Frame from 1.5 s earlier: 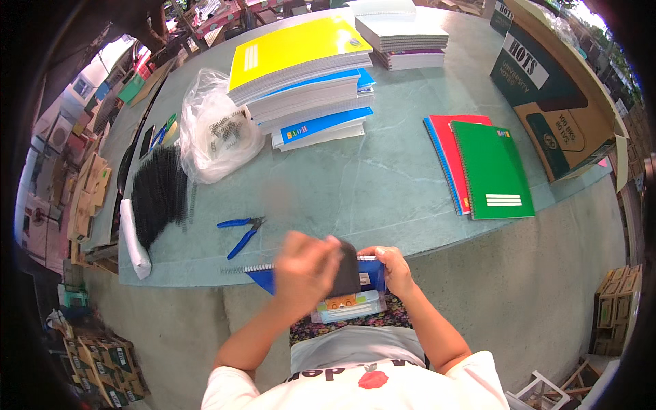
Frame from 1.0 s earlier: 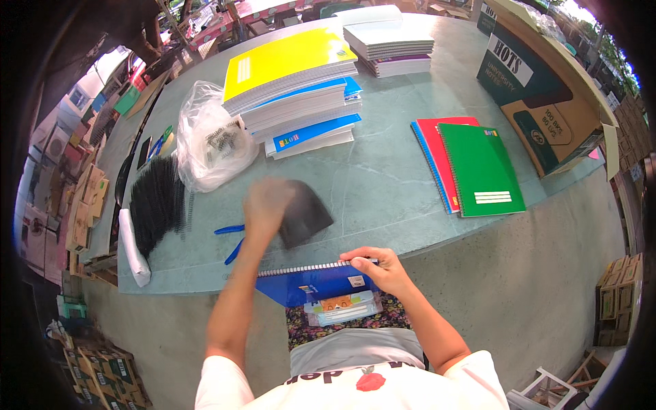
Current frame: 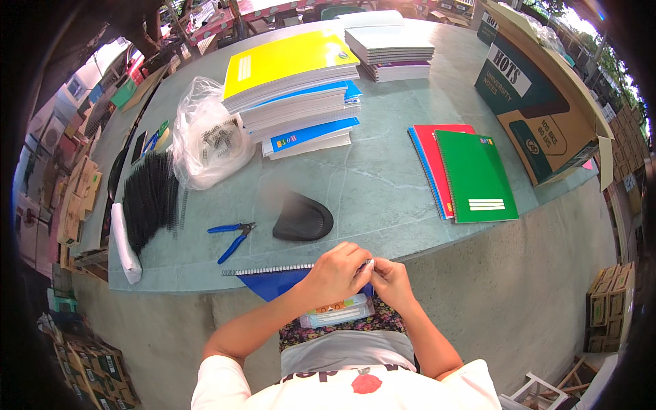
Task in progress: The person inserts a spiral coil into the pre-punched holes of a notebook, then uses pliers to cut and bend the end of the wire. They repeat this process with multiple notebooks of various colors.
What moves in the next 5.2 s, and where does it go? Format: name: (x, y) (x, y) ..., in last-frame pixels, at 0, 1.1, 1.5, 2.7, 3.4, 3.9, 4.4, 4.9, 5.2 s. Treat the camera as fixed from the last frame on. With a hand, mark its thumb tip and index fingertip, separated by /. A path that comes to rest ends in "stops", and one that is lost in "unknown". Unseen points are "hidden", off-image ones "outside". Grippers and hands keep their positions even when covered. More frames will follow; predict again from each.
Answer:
blue-handled pliers: (235, 235) (235, 235) (203, 255) (244, 291) (252, 289) (222, 288) (218, 235) (225, 240) (223, 242)
blue spiral notebook: (298, 282) (300, 283) (299, 282) (294, 289) (298, 288) (292, 282) (490, 123) (471, 186) (455, 166)
left hand: (363, 272)/(366, 261) (285, 240)/(283, 195) (210, 272)/(206, 255) (251, 300)/(247, 294) (265, 300)/(266, 296) (234, 291)/(233, 281) (224, 241)/(214, 230) (227, 246)/(216, 232) (228, 246)/(213, 235)
right hand: (361, 271)/(358, 267) (364, 257)/(362, 251) (369, 228)/(368, 238) (255, 280)/(238, 280) (256, 277)/(259, 266) (271, 253)/(270, 232) (554, 166)/(549, 148) (499, 179)/(500, 187) (482, 166)/(489, 159)

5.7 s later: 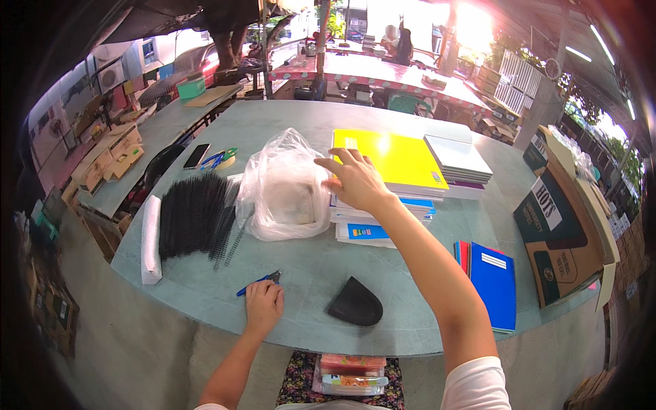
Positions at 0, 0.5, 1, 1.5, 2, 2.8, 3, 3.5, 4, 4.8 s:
pink notebook: hidden hidden hidden (371, 276) (384, 323) (358, 362) (350, 363) (340, 358) (356, 365) (361, 363)
white-covered notebook: hidden hidden hidden (440, 238) (391, 286) (361, 349) (349, 352) (353, 347) stops
yellow notebook: (392, 159) (385, 156) (392, 158) (393, 167) (463, 289) (359, 340) (348, 346) (355, 339) stops
black spiral coil: hidden hidden hidden hidden hidden hidden (234, 250) (231, 239) (171, 270) (262, 361)
left hand: (278, 294)/(276, 291) (282, 296)/(280, 292) (287, 301)/(284, 296) (317, 315)/(317, 283) (332, 338)/(328, 310) (307, 343)/(304, 335) (292, 328)/(295, 324) (233, 253)/(228, 251) (120, 259)/(125, 254) (278, 356)/(278, 346)
right hand: (333, 186)/(324, 164) (347, 195)/(336, 178) (353, 178)/(349, 158) (488, 288)/(469, 257) (438, 350)/(433, 335) (416, 337)/(416, 329) (412, 336)/(410, 326) (346, 359)/(359, 321) (336, 368)/(322, 353) (300, 358)/(307, 351)

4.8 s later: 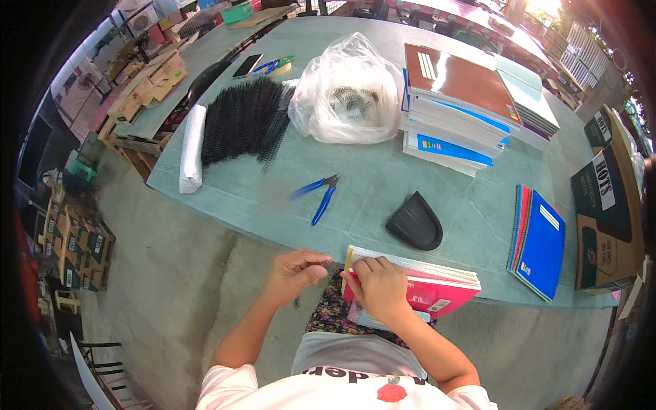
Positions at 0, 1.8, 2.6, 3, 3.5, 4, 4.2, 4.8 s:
black rubber pad: (415, 222) (415, 222) (415, 222) (422, 224) (355, 296) (351, 298) (327, 214) (340, 221)
pink notebook: (412, 293) (412, 296) (415, 294) (416, 295) (399, 292) (394, 290) (410, 293) (412, 291)
black spiral coil: (308, 278) (330, 273) (321, 269) (328, 277) (318, 265) (301, 264) (302, 261) (268, 265)
left hand: (324, 274)/(326, 262) (333, 278)/(328, 276) (339, 273)/(338, 261) (411, 219)/(397, 201) (332, 294)/(345, 275) (331, 298)/(338, 281) (307, 205)/(299, 196) (336, 273)/(335, 265)
right hand: (347, 278)/(357, 271) (360, 285)/(359, 274) (353, 277)/(357, 268) (350, 278)/(354, 270) (398, 286)/(399, 276) (393, 284)/(391, 275) (353, 280)/(351, 265) (359, 280)/(354, 265)

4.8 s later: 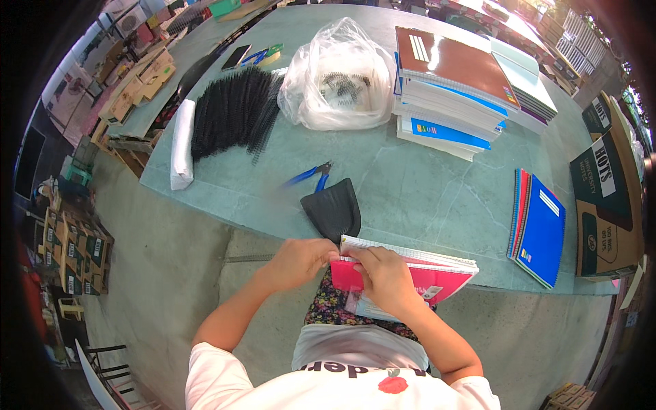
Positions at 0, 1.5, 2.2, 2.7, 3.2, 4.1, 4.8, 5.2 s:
black rubber pad: (333, 210) (325, 258) (361, 286) (380, 286) (385, 288) (403, 263) (430, 293) (376, 192)
pink notebook: (410, 281) (393, 277) (396, 282) (402, 285) (402, 282) (420, 285) (398, 279) (410, 284)
black spiral coil: (261, 258) (305, 246) (322, 250) (337, 248) (349, 249) (350, 244) (386, 261) (409, 273)
left hand: (331, 264)/(331, 256) (318, 268)/(325, 251) (341, 278)/(363, 267) (361, 274)/(377, 261) (369, 283)/(386, 264) (399, 273)/(420, 254) (424, 274)/(438, 259) (410, 251)/(415, 237)
right hand: (355, 270)/(350, 255) (396, 272)/(394, 265) (410, 277)/(409, 270) (438, 293)/(439, 281) (436, 290)/(437, 279) (449, 284)/(438, 279) (463, 277)/(438, 278) (440, 291)/(443, 278)

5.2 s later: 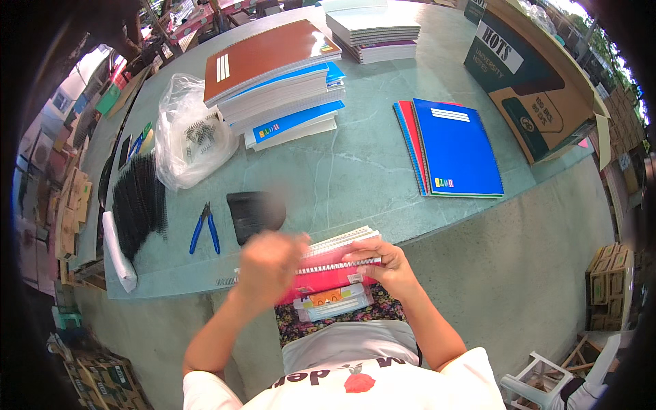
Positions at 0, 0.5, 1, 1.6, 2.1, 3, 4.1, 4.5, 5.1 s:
blue-handled pliers: (205, 225) (205, 225) (205, 225) (208, 223) (234, 305) (235, 301) (165, 225) (187, 225) (204, 237)
pink notebook: (318, 279) (312, 282) (305, 285) (287, 290) (283, 289) (285, 288) (291, 291) (317, 264) (467, 150)
black spiral coil: (308, 271) (306, 275) (299, 272) (281, 281) (280, 269) (285, 270) (292, 279) (323, 235) (429, 146)
left hand: (294, 251)/(292, 237) (337, 280)/(337, 262) (367, 274)/(372, 263) (215, 242)/(200, 225) (242, 320)/(243, 301) (241, 312)/(236, 305) (190, 226)/(193, 225) (197, 227)/(186, 223) (176, 219)/(168, 218)
right hand: (355, 270)/(348, 258) (357, 270)/(352, 261) (365, 271)/(364, 267) (357, 280)/(341, 259) (247, 281)/(239, 273) (247, 289)/(235, 287) (251, 305)/(251, 297) (373, 254)/(363, 242) (424, 140)/(434, 134)

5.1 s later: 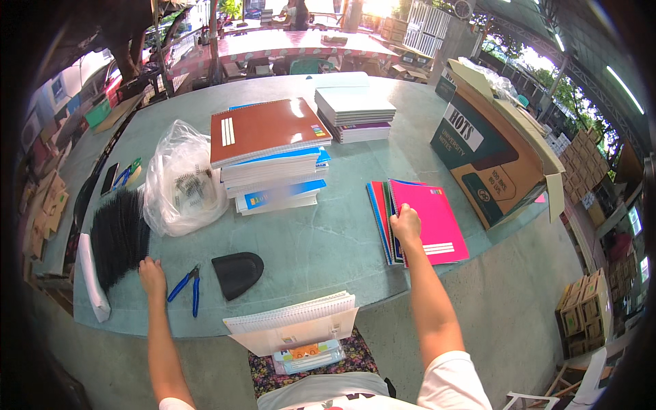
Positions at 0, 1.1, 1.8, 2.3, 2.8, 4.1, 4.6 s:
black rubber pad: (237, 274) (237, 274) (237, 274) (237, 274) (237, 274) (235, 268) (224, 334)
pink notebook: (429, 222) (404, 225) stops
white-covered notebook: (294, 332) (315, 319) (320, 322) (322, 321) (322, 321) (313, 326) (303, 327)
black spiral coil: (396, 220) (373, 226) stops
black spiral coil: hidden (136, 317) (196, 375) (225, 341) (196, 371) (207, 349) (170, 341)
left hand: (154, 262)/(147, 259) (129, 329)/(130, 322) (223, 347)/(217, 337) (231, 341)/(229, 336) (231, 340)/(224, 334) (227, 269)/(214, 252) (224, 347)/(220, 330)
right hand: (391, 215)/(401, 209) (255, 327)/(249, 318) (243, 343)/(245, 330) (240, 337)/(244, 331) (241, 339)/(237, 331) (237, 336)/(233, 331) (286, 326)/(285, 320)

